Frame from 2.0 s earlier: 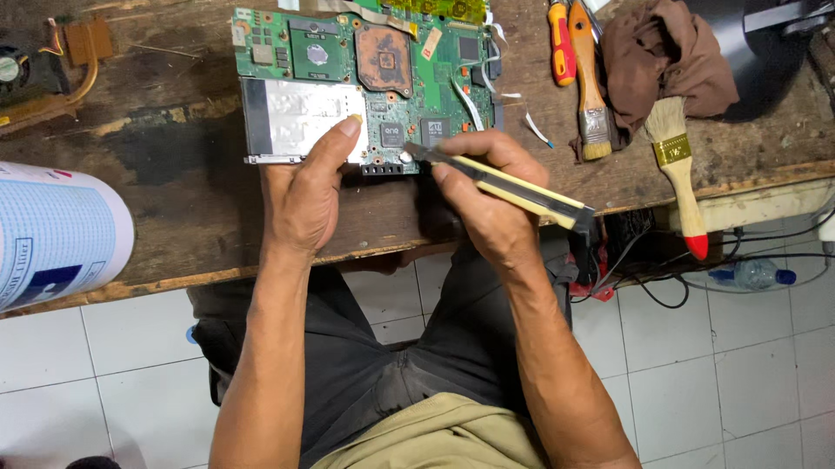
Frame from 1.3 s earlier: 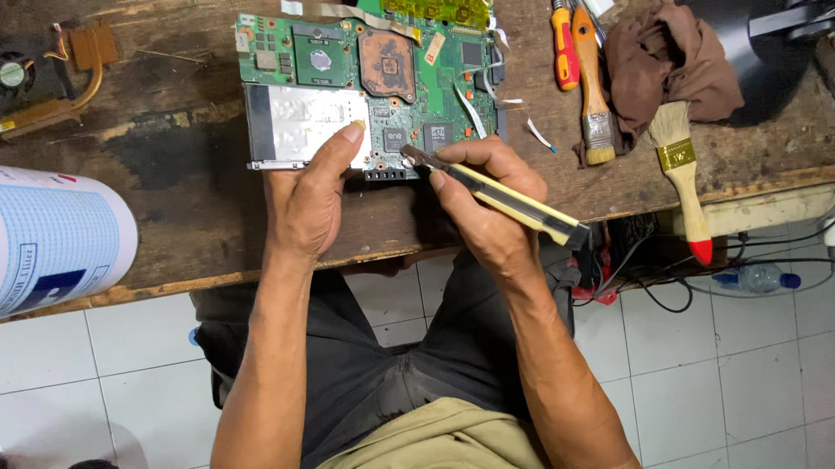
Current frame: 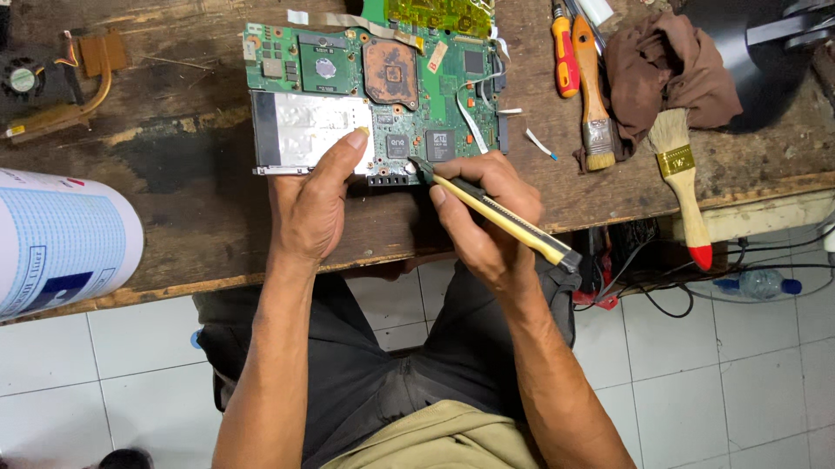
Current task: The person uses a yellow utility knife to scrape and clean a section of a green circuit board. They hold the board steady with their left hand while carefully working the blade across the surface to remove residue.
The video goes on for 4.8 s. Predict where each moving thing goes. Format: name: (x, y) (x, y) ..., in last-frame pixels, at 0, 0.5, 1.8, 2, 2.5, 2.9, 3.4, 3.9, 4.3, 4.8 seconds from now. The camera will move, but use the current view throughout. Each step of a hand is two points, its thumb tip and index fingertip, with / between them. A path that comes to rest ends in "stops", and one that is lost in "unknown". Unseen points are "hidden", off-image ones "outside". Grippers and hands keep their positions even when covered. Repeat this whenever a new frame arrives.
yellow utility knife: (498, 215) (499, 217) (499, 218) (503, 218) (497, 221) (492, 229) (484, 233) (481, 238) (478, 241) (479, 246)
right hand: (437, 183)/(436, 166) (436, 182)/(437, 174) (436, 179)/(435, 174) (438, 181)/(437, 176) (432, 182)/(432, 176) (430, 185)/(427, 181) (426, 189)/(423, 184) (423, 190)/(422, 187) stops

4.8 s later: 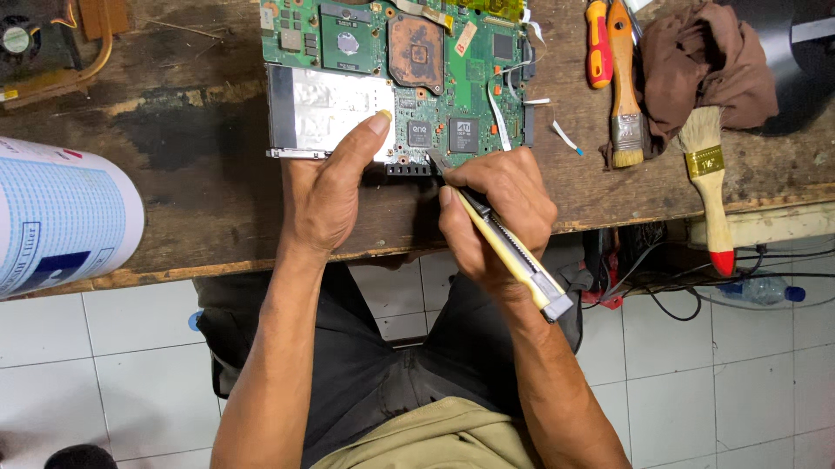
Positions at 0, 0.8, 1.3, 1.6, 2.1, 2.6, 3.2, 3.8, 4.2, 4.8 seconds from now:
green circuit board: (417, 56) (380, 38) (340, 89) (311, 100) (342, 151) (398, 84) (413, 97) (417, 90) (428, 81) (428, 88)
yellow utility knife: (501, 241) (581, 195) (592, 171) (524, 121) (407, 22) (514, 137) (520, 176) (497, 165) (495, 168) (444, 179)
left hand: (386, 120)/(365, 75) (286, 59)/(296, 80) (191, 32)/(221, 80) (183, 48)/(214, 74) (227, 99)/(258, 115) (280, 82)/(297, 61) (365, 144)/(307, 56) (380, 129)/(315, 58) (385, 118)/(331, 57) (380, 132)/(346, 65)
right hand: (442, 183)/(441, 180) (549, 137)/(569, 106) (556, 121)/(577, 86) (482, 71)/(494, 29) (374, 31)/outside (496, 99)/(512, 81) (448, 130)/(446, 104) (413, 139)/(423, 119) (422, 130)/(428, 104) (388, 141)/(394, 118)

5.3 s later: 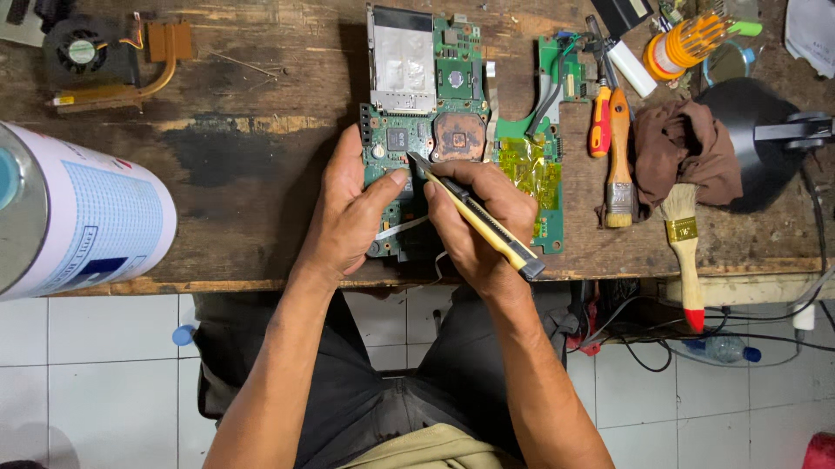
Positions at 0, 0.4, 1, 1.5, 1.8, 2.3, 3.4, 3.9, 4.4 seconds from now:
left hand: (418, 170)/(383, 110) (416, 168)/(375, 107) (412, 170)/(385, 109) (418, 164)/(369, 112) (415, 164)/(366, 113) (418, 161)/(364, 104) (415, 167)/(375, 107) stops

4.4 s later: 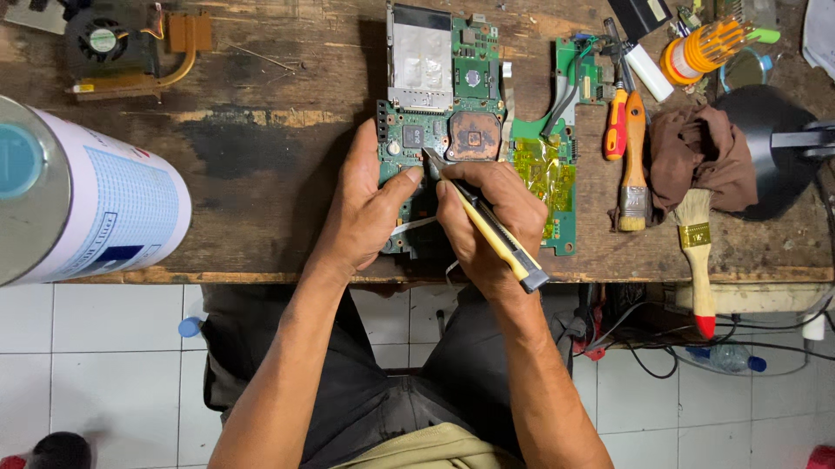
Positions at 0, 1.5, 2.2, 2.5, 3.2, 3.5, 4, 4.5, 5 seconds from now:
yellow utility knife: (488, 223) (492, 219) (490, 222) (492, 222) (495, 228) (501, 239) (500, 234) stops
right hand: (445, 177)/(445, 174) (444, 179)/(446, 173) (445, 177)/(442, 173) (446, 179)/(445, 172) (448, 184)/(446, 179) (451, 193)/(454, 188) (448, 186)/(449, 180) stops

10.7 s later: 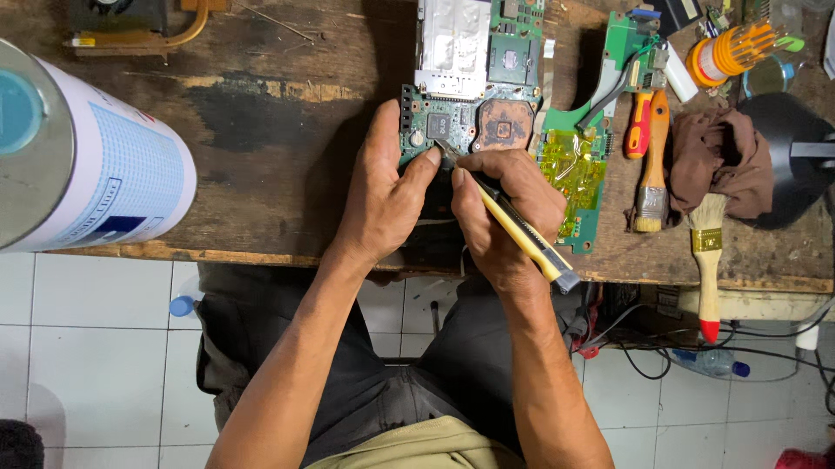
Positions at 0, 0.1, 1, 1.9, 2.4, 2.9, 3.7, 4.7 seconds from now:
yellow utility knife: (511, 219) (511, 218) (511, 216) (498, 230) (506, 218) (508, 219) (521, 234) (501, 236)
left hand: (444, 146)/(407, 91) (444, 146)/(404, 90) (433, 154)/(421, 101) (437, 149)/(398, 91) (439, 146)/(401, 85) (441, 148)/(405, 89) (445, 148)/(400, 95) unknown
right hand: (462, 164)/(460, 162) (460, 165)/(456, 165) (456, 165)/(455, 163) (446, 166)/(440, 164) (451, 167)/(450, 164) (457, 166)/(453, 166) (470, 176)/(477, 170) (454, 176)/(453, 168)

